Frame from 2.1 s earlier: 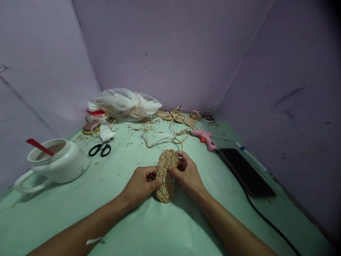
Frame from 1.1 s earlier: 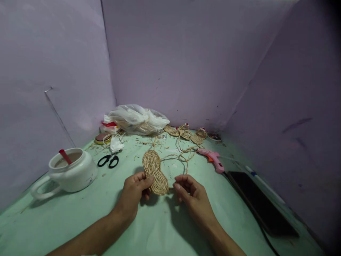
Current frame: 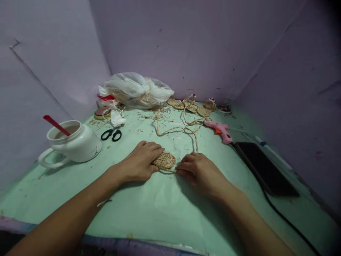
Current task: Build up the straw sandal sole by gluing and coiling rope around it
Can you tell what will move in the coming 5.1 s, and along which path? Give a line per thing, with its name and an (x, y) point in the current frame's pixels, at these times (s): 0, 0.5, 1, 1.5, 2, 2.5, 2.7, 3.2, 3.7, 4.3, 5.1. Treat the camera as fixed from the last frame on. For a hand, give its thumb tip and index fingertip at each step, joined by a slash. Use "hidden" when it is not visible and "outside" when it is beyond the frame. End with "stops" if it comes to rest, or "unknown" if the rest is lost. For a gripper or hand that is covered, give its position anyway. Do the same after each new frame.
coiled straw sandal sole: (161, 160) (156, 157) (161, 159) (161, 157) (156, 147) (156, 144) (154, 146) (157, 152) (154, 147) (152, 142) (154, 142)
twisted straw rope: (195, 141) (196, 140) (201, 149) (203, 149) (201, 142) (197, 139) (197, 141) (197, 153) (194, 148) (192, 154) (193, 156)
pink hot glue gun: (220, 129) (220, 129) (220, 129) (220, 129) (220, 129) (220, 129) (220, 129) (217, 129) (223, 122) (216, 132) (209, 138)
left hand: (157, 168)/(166, 153) (152, 166)/(162, 156) (158, 170)/(165, 157) (162, 171)/(164, 158) (158, 156)/(157, 139) (161, 155)/(157, 140) (160, 155)/(157, 138) (159, 158)/(158, 141) (156, 156)/(154, 138) (157, 151)/(155, 134) (157, 153)/(156, 135)
right hand: (180, 170)/(176, 174) (182, 169)/(178, 172) (167, 172)/(169, 149) (171, 165)/(172, 147) (176, 160)/(176, 155) (171, 166)/(165, 168) (180, 159)/(170, 159) (220, 126)/(223, 125) (222, 123)/(222, 123) (213, 148)/(212, 144) (204, 152)/(202, 144)

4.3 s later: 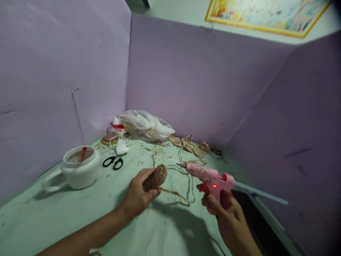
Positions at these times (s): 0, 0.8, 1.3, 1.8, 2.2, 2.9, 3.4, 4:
pink hot glue gun: (212, 179) (207, 184) (205, 184) (205, 184) (205, 184) (204, 187) (202, 186) (198, 188)
right hand: (210, 195)/(209, 190) (202, 197)/(200, 188) (202, 198)/(200, 189) (202, 198)/(200, 188) (201, 198)/(201, 191) (202, 200)/(201, 198) (200, 200)/(200, 200) (197, 201)/(195, 197)

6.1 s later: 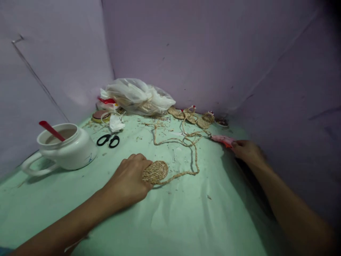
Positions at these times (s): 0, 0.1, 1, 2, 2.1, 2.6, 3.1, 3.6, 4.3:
coiled straw sandal sole: (153, 171) (152, 173) (154, 174) (156, 177) (156, 177) (157, 176) stops
twisted straw rope: (196, 164) (195, 165) (198, 156) (198, 152) (198, 151) (196, 149) (190, 145) (193, 158) (193, 160)
left hand: (147, 184)/(153, 174) (147, 185)/(153, 176) (153, 185)/(155, 172) (151, 184)/(158, 174) (151, 184)/(158, 174) (152, 184)/(158, 176) (155, 185)/(159, 171) (157, 188)/(160, 175) (160, 176)/(159, 175)
right hand: (228, 139)/(230, 145) (222, 139)/(222, 140) (170, 184)/(173, 184) (176, 170)/(173, 171) (175, 170)/(173, 171) (174, 168)/(171, 171) (172, 163)/(167, 164) (174, 183)/(165, 185) (176, 182)/(172, 179)

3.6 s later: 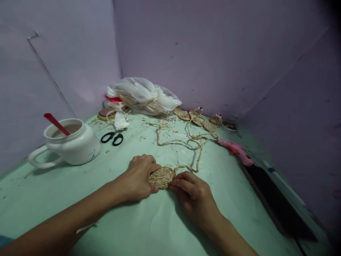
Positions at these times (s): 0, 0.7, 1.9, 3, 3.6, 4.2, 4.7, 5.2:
coiled straw sandal sole: (160, 177) (162, 177) (162, 177) (163, 176) (159, 176) (162, 176) (169, 173) (177, 151)
twisted straw rope: (198, 161) (198, 163) (198, 163) (200, 158) (198, 163) (200, 156) (210, 153) (207, 145)
left hand: (159, 189)/(162, 176) (162, 177)/(162, 176) (166, 188)/(165, 170) (166, 188)/(166, 173) (156, 187)/(162, 173) (158, 188)/(161, 172) (158, 178)/(179, 169) (176, 167)/(174, 157)
right hand: (177, 185)/(168, 186) (179, 184)/(175, 181) (174, 186)/(174, 178) (176, 178)/(177, 182) (169, 188)/(164, 187) (187, 175)/(186, 176) (181, 175)/(182, 161) (188, 161)/(191, 160)

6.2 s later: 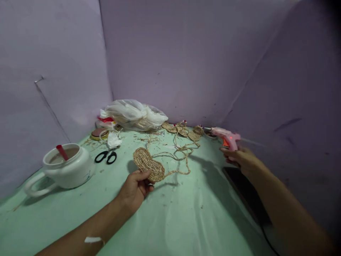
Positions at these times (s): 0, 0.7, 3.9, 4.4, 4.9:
twisted straw rope: (184, 171) (171, 173) hidden (174, 177) (183, 179)
pink hot glue gun: (227, 138) (202, 169) (199, 172) stops
right hand: (219, 147)/(220, 147) (200, 182)/(192, 179) (198, 185)/(202, 189) (199, 183)/(202, 188) (198, 182)/(206, 189)

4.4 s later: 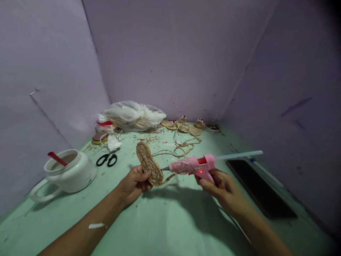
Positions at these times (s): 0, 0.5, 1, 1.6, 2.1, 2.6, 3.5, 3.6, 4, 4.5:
coiled straw sandal sole: (150, 164) (152, 166) (154, 169) (154, 169) (148, 170) (149, 179) stops
twisted straw rope: (173, 175) (181, 176) (182, 179) (183, 180) (181, 176) (179, 175) (185, 165) (185, 165) (184, 164) (184, 162)
pink hot glue gun: (197, 167) (197, 166) (196, 166) (196, 167) (215, 143) (210, 141) (208, 149) stops
left hand: (155, 173)/(155, 173) (156, 176)/(157, 178) (158, 179)/(160, 181) (159, 180)/(160, 181) (155, 181)/(151, 182) (154, 187)/(148, 192) (152, 193)/(154, 197) (153, 193)/(154, 197) (152, 194)/(151, 201) (152, 194)/(151, 201)
right hand: (197, 179)/(202, 184) (196, 178)/(206, 185) (196, 179)/(202, 184) (197, 180)/(199, 182) (213, 154)/(213, 155) (204, 145)/(204, 144) (170, 196)/(168, 200) (168, 198)/(168, 201) (168, 194)/(167, 200) (166, 189)/(166, 192)

